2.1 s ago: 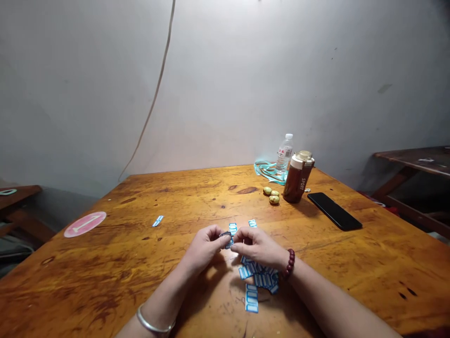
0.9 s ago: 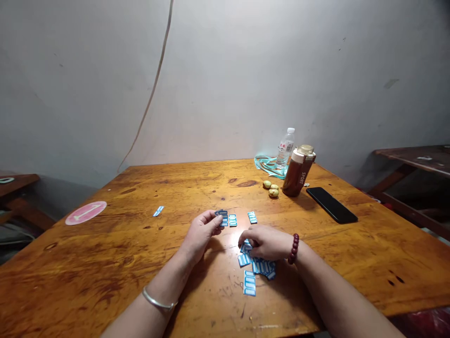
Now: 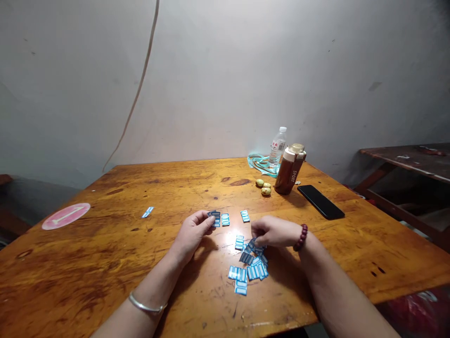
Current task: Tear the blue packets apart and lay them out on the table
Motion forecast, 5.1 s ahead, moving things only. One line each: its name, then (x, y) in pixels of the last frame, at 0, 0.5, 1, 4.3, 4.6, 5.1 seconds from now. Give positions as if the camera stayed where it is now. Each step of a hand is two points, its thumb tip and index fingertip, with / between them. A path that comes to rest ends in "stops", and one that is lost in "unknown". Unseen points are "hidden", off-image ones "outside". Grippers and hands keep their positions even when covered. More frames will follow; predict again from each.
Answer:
pile of blue packets: (251, 259) (250, 259) (245, 267) (254, 267) (246, 268) (248, 267)
right hand: (257, 246)/(256, 245) (258, 254)/(250, 243) (254, 274)/(248, 257) outside/(210, 330) (238, 272)/(232, 271) (244, 281)/(235, 274)

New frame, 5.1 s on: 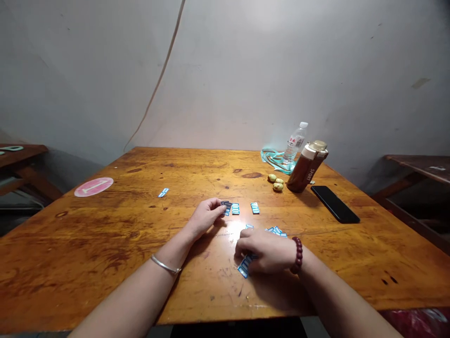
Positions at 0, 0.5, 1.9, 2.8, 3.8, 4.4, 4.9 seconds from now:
stack of blue packets: (226, 207) (228, 208) (232, 213) (234, 214) (235, 215) (233, 209) (230, 207)
pile of blue packets: (256, 253) (265, 247) (265, 247) (265, 247) (265, 247) (265, 247) (270, 239)
left hand: (229, 206)/(225, 211) (230, 206)/(227, 210) (234, 208)/(232, 216) (235, 208)/(237, 215) (238, 212)/(241, 218) (233, 208)/(236, 210) (232, 207)/(234, 209)
right hand: (251, 265)/(242, 257) (239, 228)/(237, 231) (238, 210)/(237, 207) (238, 211)/(240, 212) (242, 210)/(243, 211) (262, 236)/(260, 233) (276, 222)/(276, 225)

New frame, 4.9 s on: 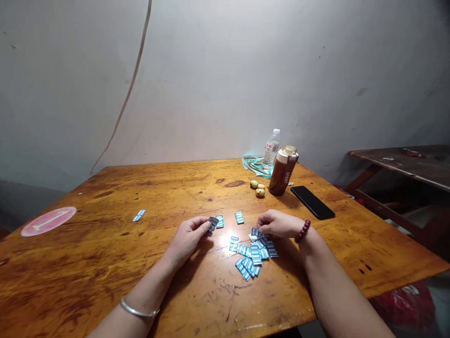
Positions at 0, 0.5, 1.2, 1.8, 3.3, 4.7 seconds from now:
right hand: (261, 231)/(261, 234) (261, 238)/(253, 233) (261, 230)/(258, 229) (262, 222)/(258, 225) (264, 237)/(257, 227) (256, 245)/(257, 241)

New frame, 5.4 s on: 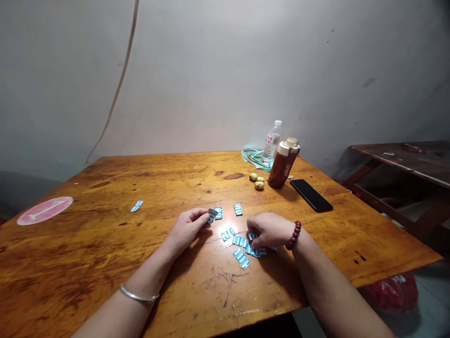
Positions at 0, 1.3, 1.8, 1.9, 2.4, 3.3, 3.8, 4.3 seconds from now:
blue packet with white back: hidden (259, 250) (259, 250) (257, 250) (256, 251) (257, 235) (214, 210) (213, 213)
right hand: (254, 246)/(252, 235) (244, 225)/(242, 220) (257, 243)/(254, 235) (261, 250)/(257, 240) (262, 255)/(259, 246) (263, 238)/(258, 243) (220, 213)/(215, 217) (221, 219)/(216, 223)

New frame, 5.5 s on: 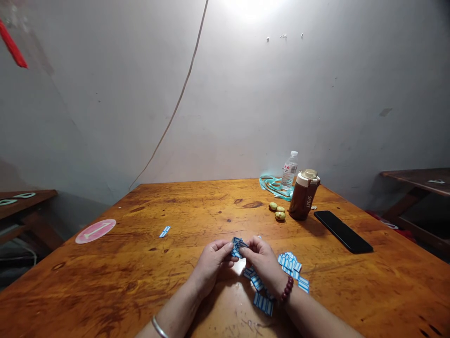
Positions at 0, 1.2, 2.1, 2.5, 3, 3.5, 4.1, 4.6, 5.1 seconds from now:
left hand: (234, 243)/(237, 247) (232, 242)/(235, 243) (235, 245)/(237, 248) (235, 245)/(237, 248) (236, 245)/(237, 247) (240, 248)/(241, 253) (245, 256)/(243, 261) (242, 252)/(242, 257) (237, 248)/(238, 253)
right hand: (240, 247)/(246, 252) (271, 265)/(269, 262) (267, 276)/(267, 276) (264, 271)/(267, 271) (269, 288)/(264, 275) (257, 263)/(260, 266) (249, 254)/(247, 251) (249, 250)/(243, 252) (253, 251)/(251, 256)

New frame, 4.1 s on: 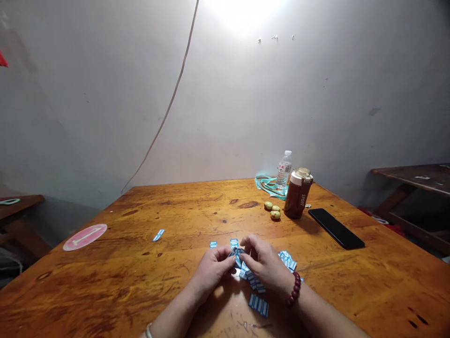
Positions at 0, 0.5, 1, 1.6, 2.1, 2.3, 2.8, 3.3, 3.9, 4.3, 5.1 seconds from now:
left hand: (240, 257)/(238, 263) (236, 253)/(237, 258) (232, 250)/(233, 255) (238, 254)/(237, 259) (235, 251)/(235, 258) (237, 253)/(238, 258) (238, 253)/(239, 259) (233, 250)/(235, 254) (237, 252)/(239, 261) (231, 246)/(241, 252) (231, 244)/(239, 253)
right hand: (244, 255)/(242, 252) (244, 251)/(238, 253) (248, 252)/(245, 257) (245, 255)/(245, 258) (245, 254)/(244, 258) (245, 253)/(243, 252) (243, 252)/(244, 257) (243, 250)/(243, 253) (240, 255)/(237, 254) (241, 251)/(238, 254) (240, 255)/(232, 253)

